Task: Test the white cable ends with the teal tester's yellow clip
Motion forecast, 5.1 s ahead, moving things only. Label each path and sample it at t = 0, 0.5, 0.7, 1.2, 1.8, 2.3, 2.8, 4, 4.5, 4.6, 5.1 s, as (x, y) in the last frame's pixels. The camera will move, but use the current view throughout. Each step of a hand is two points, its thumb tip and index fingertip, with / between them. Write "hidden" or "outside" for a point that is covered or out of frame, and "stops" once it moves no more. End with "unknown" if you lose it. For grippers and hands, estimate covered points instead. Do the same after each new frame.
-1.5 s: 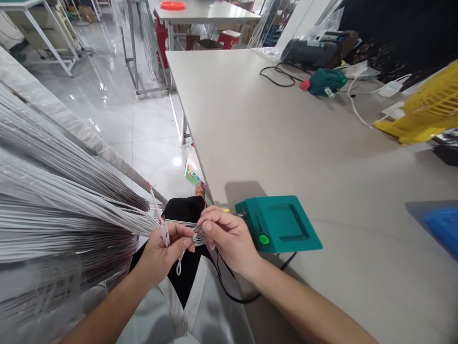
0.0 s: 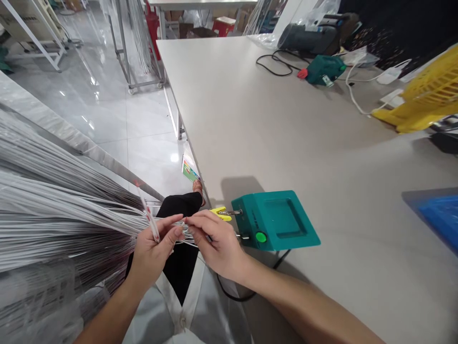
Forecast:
white cables with red-tipped ends: (157, 231) (158, 238) (156, 238) (154, 239) (160, 235) (158, 241) (156, 243) (152, 239) (154, 237) (150, 235) (153, 237)
left hand: (182, 227)/(184, 220) (185, 232)/(186, 234) (181, 231)/(182, 234) (183, 240)/(182, 249) (184, 234)/(185, 240) (183, 237)/(183, 241) (179, 238)/(180, 245) (177, 240)/(179, 244) (179, 237)/(177, 247) (176, 232)/(173, 243) (181, 236)/(180, 238)
right hand: (193, 228)/(183, 226) (192, 228)/(190, 236) (194, 228)/(189, 233) (185, 244)/(184, 247) (184, 232)/(182, 234) (190, 232)/(184, 240) (192, 233)/(187, 235) (191, 235)/(194, 235) (190, 248)/(183, 247) (191, 245)/(185, 243) (187, 232)/(186, 236)

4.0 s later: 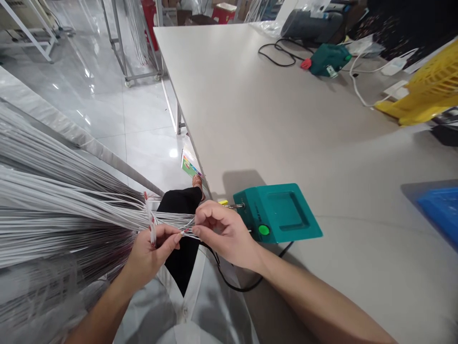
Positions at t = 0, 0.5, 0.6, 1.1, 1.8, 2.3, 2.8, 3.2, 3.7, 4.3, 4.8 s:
white cables with red-tipped ends: (155, 233) (156, 232) (152, 230) (155, 232) (154, 232) (145, 237) (157, 235) (145, 230) (175, 215) (183, 215) (185, 216)
yellow clip: (223, 204) (223, 204) (223, 204) (223, 204) (223, 204) (223, 204) (223, 204) (223, 204) (215, 207) stops
left hand: (180, 234)/(181, 238) (181, 231)/(179, 241) (178, 226)/(175, 237) (183, 230)/(183, 232) (183, 232)/(184, 238) (173, 229)/(174, 235) (183, 236)/(185, 243) (172, 224)/(170, 215) (199, 211)/(193, 195) (209, 213)/(201, 197) (211, 213)/(203, 197)
right hand: (194, 229)/(197, 229) (193, 241)/(185, 241) (194, 239)/(187, 237) (190, 226)/(188, 230) (188, 232)/(183, 236) (191, 237)/(189, 242) (187, 231)/(181, 238) (198, 238)/(193, 237) (224, 213)/(219, 199) (224, 209)/(228, 206) (224, 208)/(228, 206)

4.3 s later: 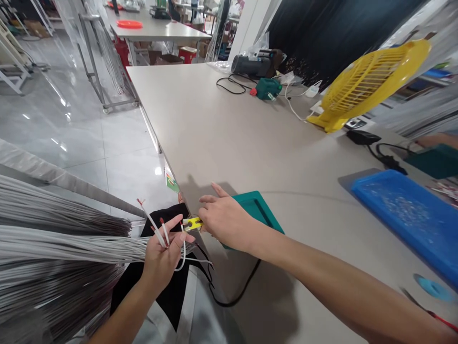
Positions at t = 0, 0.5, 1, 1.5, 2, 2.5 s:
white cables with red-tipped ends: (163, 238) (166, 238) (164, 241) (145, 246) (140, 267) (150, 276)
left hand: (187, 231)/(180, 216) (189, 231)/(183, 216) (187, 234)/(182, 219) (169, 238)/(167, 236) (168, 264)/(173, 267) (176, 274)/(177, 257)
right hand: (202, 225)/(206, 221) (202, 224)/(207, 221) (201, 237)/(197, 212) (192, 234)/(184, 221) (175, 245)/(173, 253) (220, 274)/(211, 263)

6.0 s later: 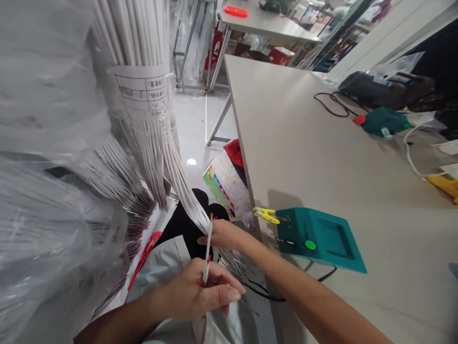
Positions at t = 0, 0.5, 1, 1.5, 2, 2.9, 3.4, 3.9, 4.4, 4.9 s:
white cables with red-tipped ends: (207, 268) (209, 215) (238, 214) (227, 208) (228, 210) (235, 209) (232, 208) (224, 213) (229, 214) (228, 208)
left hand: (239, 292)/(248, 298) (231, 222)/(230, 226) (252, 223)/(250, 227) (247, 208)/(244, 206) (251, 216)/(247, 217) (251, 217)/(244, 231) (249, 211)/(245, 221) (244, 216)/(242, 223) (249, 226)/(249, 228) (250, 211)/(244, 196)
right hand: (200, 244)/(203, 238) (239, 216)/(228, 211) (250, 213)/(245, 222) (248, 215)/(243, 222) (260, 209)/(257, 213) (268, 215)/(263, 219) (260, 208)/(250, 210) (258, 226)/(249, 227) (259, 223)/(252, 227) (276, 218)/(271, 207)

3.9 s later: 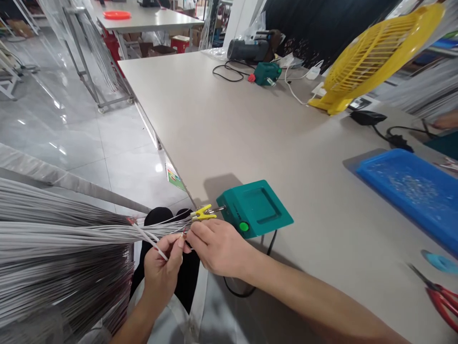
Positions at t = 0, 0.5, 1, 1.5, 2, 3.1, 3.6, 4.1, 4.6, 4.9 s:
white cables with red-tipped ends: (159, 249) (165, 246) (167, 236) (168, 231) (169, 232) (149, 253) (157, 228) (175, 237) (163, 241) (155, 243)
left hand: (181, 238)/(185, 244) (190, 245)/(194, 246) (187, 226)/(182, 209) (192, 222)/(184, 208) (194, 225)/(186, 211) unknown
right hand: (194, 244)/(191, 246) (194, 240)/(193, 244) (213, 218)/(206, 208) (216, 211)/(216, 213) (212, 219)/(209, 205) (177, 250)/(174, 245) (181, 249)/(180, 242) (181, 233)/(184, 243) (185, 236)/(189, 250) (194, 231)/(183, 231)

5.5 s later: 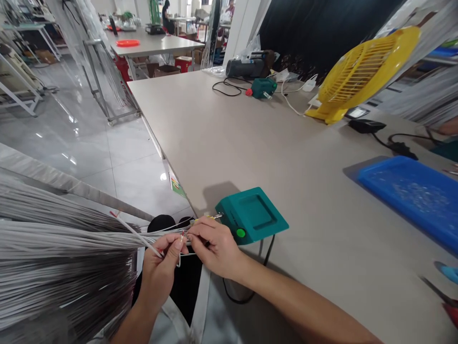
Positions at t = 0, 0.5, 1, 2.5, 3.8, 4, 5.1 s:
white cables with red-tipped ends: (157, 252) (158, 256) (163, 252) (160, 255) (169, 241) (171, 240) (158, 253)
left hand: (180, 239)/(184, 248) (184, 249)/(184, 261) (182, 243)/(186, 250) (187, 251)/(191, 255) (190, 231)/(187, 217) (192, 232)/(190, 217) (185, 245)/(185, 246)
right hand: (194, 233)/(187, 239) (187, 249)/(186, 252) (183, 240)/(182, 246) (187, 245)/(191, 254) (212, 219)/(212, 220) (212, 219)/(212, 219) (192, 246)/(178, 234)

